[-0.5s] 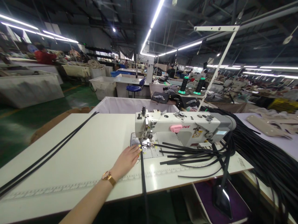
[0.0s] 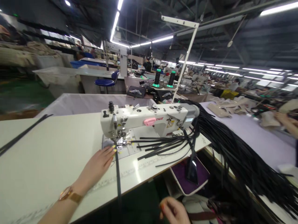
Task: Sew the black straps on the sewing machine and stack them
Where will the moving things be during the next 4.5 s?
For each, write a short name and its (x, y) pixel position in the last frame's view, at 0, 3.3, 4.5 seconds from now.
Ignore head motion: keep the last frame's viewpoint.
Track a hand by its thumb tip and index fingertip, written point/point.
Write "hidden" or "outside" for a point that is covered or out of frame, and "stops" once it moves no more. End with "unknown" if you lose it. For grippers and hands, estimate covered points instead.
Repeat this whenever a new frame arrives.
small metal thread snips: hidden (129, 183) (120, 152)
left hand: (114, 159)/(117, 151) (108, 153)/(112, 147) (111, 156)/(116, 149)
right hand: (169, 194)/(167, 198) (123, 184)/(119, 180) (116, 154)/(112, 152)

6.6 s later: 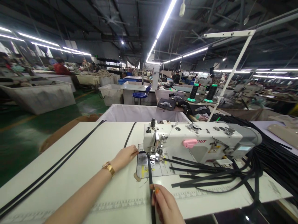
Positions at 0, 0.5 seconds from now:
small metal thread snips: (154, 190) (143, 163)
right hand: (155, 189)/(151, 189) (142, 157)/(140, 161)

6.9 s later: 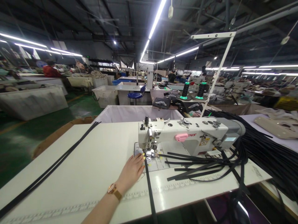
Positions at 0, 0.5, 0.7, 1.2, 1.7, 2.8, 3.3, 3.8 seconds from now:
black strap: (150, 193) (150, 195) (149, 193) (147, 182) (146, 169) (144, 154) (142, 152) (131, 133)
left hand: (144, 166)/(147, 158) (144, 166)/(146, 158) (144, 166)/(146, 158) (144, 166)/(146, 158) (144, 165)/(146, 158) (144, 165)/(146, 158) (142, 150)/(145, 150) (143, 152)/(143, 150)

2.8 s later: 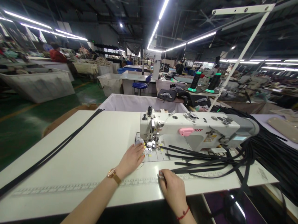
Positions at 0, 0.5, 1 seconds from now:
black strap: (145, 144) (144, 142) (133, 122)
left hand: (145, 155)/(147, 148) (143, 140)/(146, 141) (144, 143)/(144, 141)

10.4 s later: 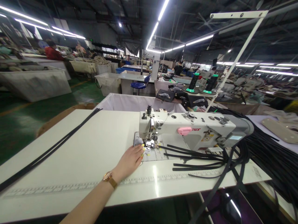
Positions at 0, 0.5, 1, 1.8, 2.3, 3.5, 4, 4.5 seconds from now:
black strap: (144, 142) (144, 142) hidden hidden hidden hidden hidden (125, 125)
black strap: hidden hidden (151, 188) (148, 179) (149, 176) (148, 177) (147, 173) (147, 177)
small metal thread snips: hidden hidden (155, 194) (148, 157) (149, 154) (151, 173) (151, 174) (151, 176)
left hand: (142, 156)/(146, 150) (142, 156)/(146, 149) (140, 154)/(143, 148) (141, 155)/(145, 150) (141, 156)/(146, 150) (141, 155)/(146, 149) (141, 132)/(144, 131) (134, 142)/(134, 144)

